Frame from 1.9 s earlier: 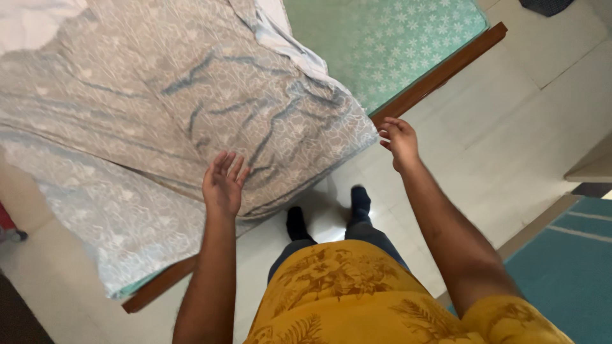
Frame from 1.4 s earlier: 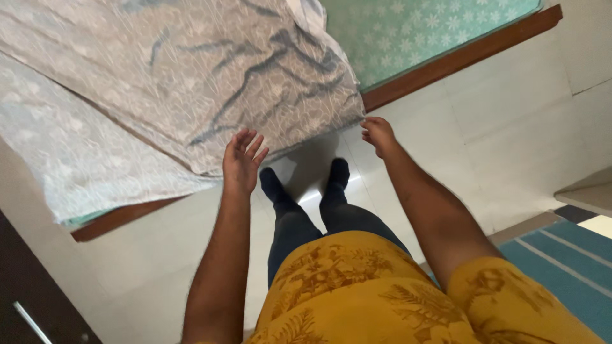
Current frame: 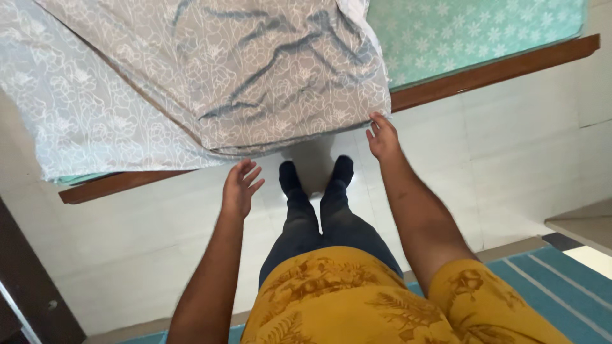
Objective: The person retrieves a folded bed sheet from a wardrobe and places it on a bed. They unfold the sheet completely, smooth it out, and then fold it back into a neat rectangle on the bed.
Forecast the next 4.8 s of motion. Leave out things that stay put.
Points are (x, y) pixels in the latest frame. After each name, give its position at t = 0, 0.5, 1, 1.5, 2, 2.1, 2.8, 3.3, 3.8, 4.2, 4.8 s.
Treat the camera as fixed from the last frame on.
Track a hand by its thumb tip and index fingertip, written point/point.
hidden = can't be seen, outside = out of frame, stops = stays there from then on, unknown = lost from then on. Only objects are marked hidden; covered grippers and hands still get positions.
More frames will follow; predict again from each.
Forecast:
grey floral bed sheet: (167, 53) (154, 37) (121, 28) (122, 18) (99, 12) (95, 18) (97, 11) outside outside outside outside
left hand: (238, 165)/(248, 161) (247, 151)/(254, 141) (314, 144)/(312, 119) (298, 124)/(287, 96) (260, 114)/(258, 91) (258, 111)/(254, 85) (290, 91)/(288, 48) (324, 60)/(327, 16) (342, 49)/(347, 3) outside outside
right hand: (372, 115)/(374, 111) (381, 107)/(392, 105) (384, 94)/(400, 84) (366, 108)/(366, 84) (393, 83)/(402, 50) (399, 77)/(405, 48) (483, 32)/(469, 5) (524, 29)/(506, 11) (574, 7)/outside outside outside

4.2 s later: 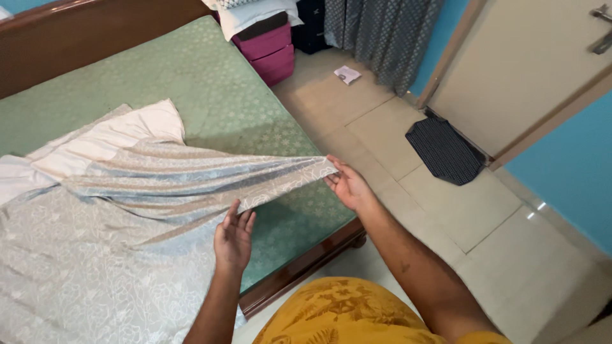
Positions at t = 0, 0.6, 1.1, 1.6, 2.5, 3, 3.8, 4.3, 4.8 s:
grey floral bed sheet: (100, 225) (203, 148) (305, 112) (354, 73) (334, 61) (356, 50) (394, 38) (416, 24) (433, 5)
left hand: (225, 219)/(235, 206) (265, 192)/(271, 179) (315, 173)/(312, 161) (338, 164)/(343, 150) (362, 126)/(363, 120) (398, 122)/(383, 123) (428, 88)/(405, 92) (422, 115)/(401, 118) (419, 145)/(405, 146)
right hand: (338, 164)/(330, 157) (363, 139)/(350, 125) (404, 110)/(382, 98) (421, 94)/(400, 82) (424, 77)/(422, 76) (425, 83)/(419, 86) (416, 126)/(398, 121) (418, 90)/(418, 93) (435, 97)/(437, 97)

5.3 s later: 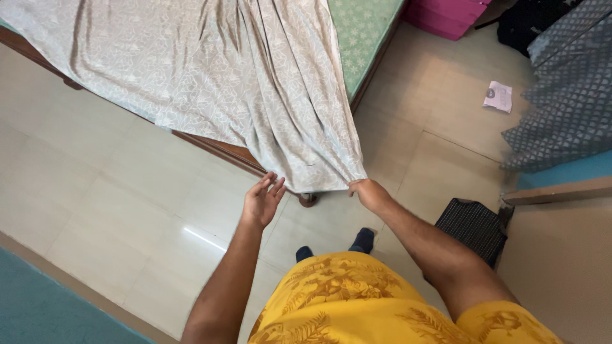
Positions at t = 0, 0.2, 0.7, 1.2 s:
left hand: (266, 181)/(273, 173) (258, 178)/(265, 168) (237, 170)/(246, 152) (213, 156)/(224, 132)
right hand: (364, 193)/(351, 194) (366, 194)/(351, 193) (364, 184)/(361, 173) (427, 139)/(430, 125)

